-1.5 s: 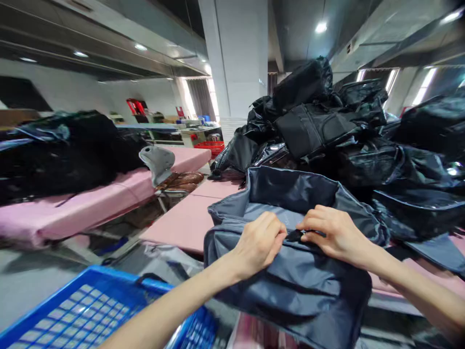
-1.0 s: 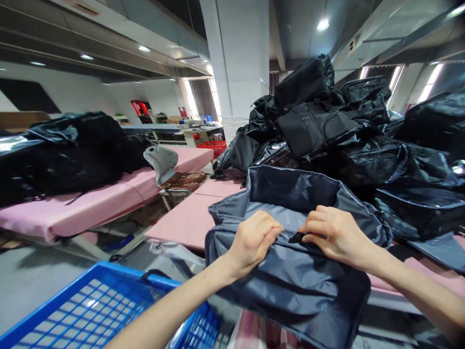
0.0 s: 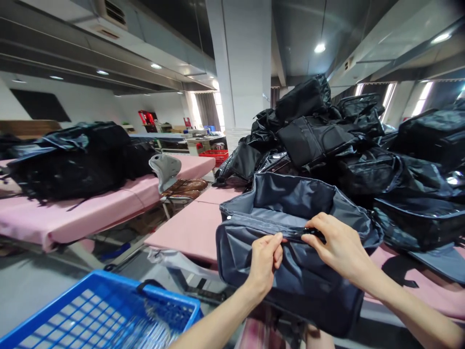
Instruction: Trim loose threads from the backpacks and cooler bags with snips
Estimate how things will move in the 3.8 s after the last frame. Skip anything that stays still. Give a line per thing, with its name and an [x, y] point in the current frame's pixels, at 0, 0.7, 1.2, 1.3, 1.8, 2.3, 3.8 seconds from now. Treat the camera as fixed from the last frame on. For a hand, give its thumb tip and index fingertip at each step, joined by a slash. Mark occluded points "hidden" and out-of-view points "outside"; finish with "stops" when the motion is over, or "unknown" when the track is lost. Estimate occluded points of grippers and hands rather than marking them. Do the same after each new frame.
black camouflage backpack with grey lining: [294, 244] [289, 245] [290, 246] [288, 246] [289, 245] [290, 248] [302, 226]
black thread snips: [308, 233] [302, 231] [295, 232] [293, 232] [301, 229] [306, 235] [423, 175]
left hand: [283, 232]/[286, 244] [282, 230]/[286, 241] [282, 231]/[284, 244] [282, 230]/[284, 244] [281, 229]/[285, 242] [282, 231]/[286, 243] [255, 172]/[254, 175]
right hand: [306, 233]/[307, 230] [305, 230]/[306, 229] [298, 230]/[301, 230] [299, 230]/[302, 231] [302, 225]/[304, 227] [310, 233]/[312, 235] [422, 164]/[405, 170]

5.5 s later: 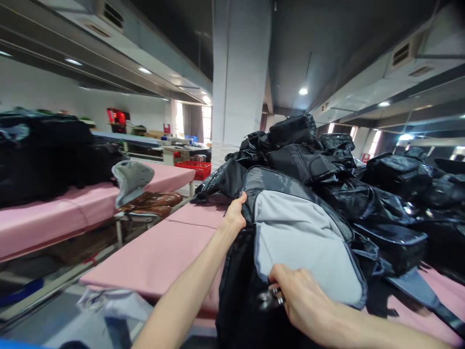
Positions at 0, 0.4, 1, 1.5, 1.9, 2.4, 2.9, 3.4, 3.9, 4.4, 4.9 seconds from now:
black camouflage backpack with grey lining: [292, 260] [298, 267] [299, 263] [297, 265] [294, 265] [293, 267] [281, 264] [291, 250] [292, 250] [307, 255] [303, 256]
black thread snips: [270, 297] [262, 314] [294, 321] [354, 255] [357, 256] [369, 266] [342, 222] [358, 224] [340, 263] [328, 257] [330, 258]
right hand: [292, 285]/[278, 285] [273, 304]/[263, 293] [298, 325]/[284, 317] [361, 258]/[364, 252] [371, 258]/[367, 264] [363, 265]/[364, 252] [337, 216]/[331, 215] [354, 224]/[348, 222] [332, 260]/[332, 253] [331, 261]/[327, 257] [331, 262]/[328, 261]

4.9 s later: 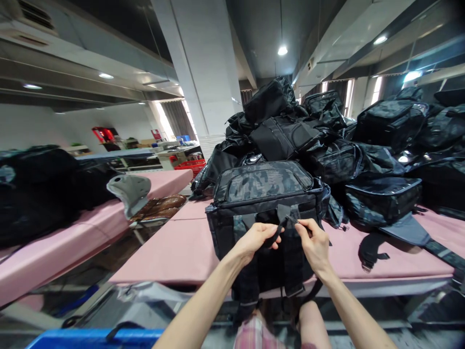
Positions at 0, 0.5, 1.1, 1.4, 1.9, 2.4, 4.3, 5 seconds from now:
black camouflage backpack with grey lining: [266, 228] [268, 229] [268, 230] [266, 229] [261, 229] [260, 229] [270, 249] [267, 254]
black thread snips: [298, 224] [292, 227] [314, 222] [282, 226] [257, 232] [262, 228] [310, 226] [267, 299]
left hand: [282, 228]/[284, 235] [286, 229]/[284, 224] [266, 259]/[264, 253] [254, 234]/[255, 232] [251, 240]/[254, 234] [252, 244]/[255, 237] [219, 235]/[218, 232] [246, 312]/[248, 297]
right hand: [297, 227]/[297, 227] [299, 231]/[298, 227] [309, 224]/[311, 221] [284, 231]/[285, 224] [262, 232]/[261, 228] [266, 232]/[265, 228] [306, 226]/[310, 223] [271, 293]/[265, 292]

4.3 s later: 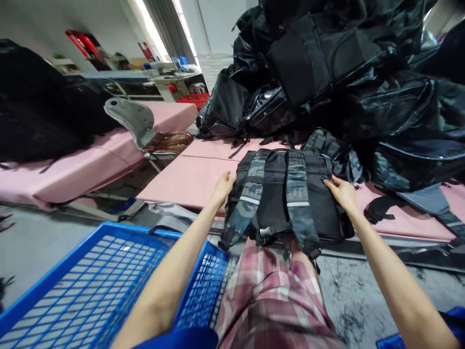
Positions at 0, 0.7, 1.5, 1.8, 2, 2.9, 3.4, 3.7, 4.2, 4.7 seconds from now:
black thread snips: [331, 180] [278, 236] [294, 229] [294, 235] [299, 230] [312, 227] [288, 267] [304, 241] [300, 233] [300, 235]
left hand: [231, 175]/[229, 171] [258, 243]/[261, 232] [273, 232]/[280, 231] [255, 230]/[260, 217] [254, 230]/[263, 221] [264, 244]/[263, 243] [279, 259]/[273, 256] [282, 252]/[283, 238] [282, 234]/[280, 229] [284, 236]/[282, 230]
right hand: [327, 180]/[331, 177] [283, 232]/[276, 230] [287, 230]/[284, 233] [296, 233]/[288, 234] [298, 231]/[292, 231] [310, 227]/[305, 224] [289, 261]/[276, 249] [292, 245]/[288, 250] [303, 238]/[302, 230] [304, 236]/[299, 234]

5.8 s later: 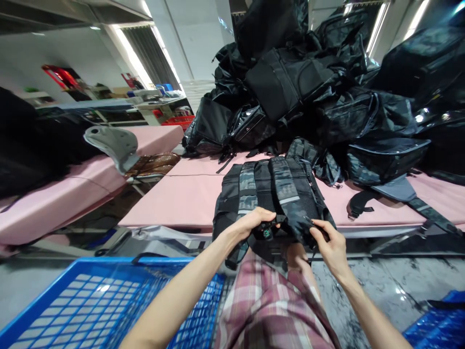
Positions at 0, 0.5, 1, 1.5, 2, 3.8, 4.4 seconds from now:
black camouflage backpack with grey lining: [270, 206] [271, 200] [267, 203] [268, 202] [264, 204] [269, 232] [265, 235]
black thread snips: [315, 227] [309, 222] [319, 221] [346, 219] [334, 235] [323, 264] [298, 207]
left hand: [280, 215]/[280, 228] [250, 216]/[256, 204] [188, 244]/[189, 242] [203, 279]/[209, 267] [238, 250]/[239, 241] [240, 170]/[240, 172] [218, 200]/[222, 192]
right hand: [312, 228]/[311, 223] [308, 225]/[306, 221] [314, 223]/[316, 218] [334, 218]/[334, 216] [327, 236]/[324, 235] [314, 261]/[309, 251] [301, 209]/[302, 205]

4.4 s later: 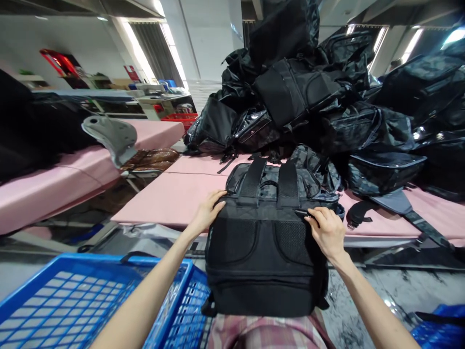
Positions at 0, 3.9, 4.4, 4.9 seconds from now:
black camouflage backpack with grey lining: [269, 240] [281, 242] [274, 245] [275, 244]
black thread snips: [305, 214] [309, 217] [295, 218] [295, 221]
left hand: [224, 202]/[227, 194] [293, 162]/[293, 166] [285, 160]/[286, 167] [287, 173]/[288, 171]
right hand: [308, 216]/[308, 212] [317, 224]/[313, 214] [305, 225]/[300, 218] [304, 224]/[299, 221]

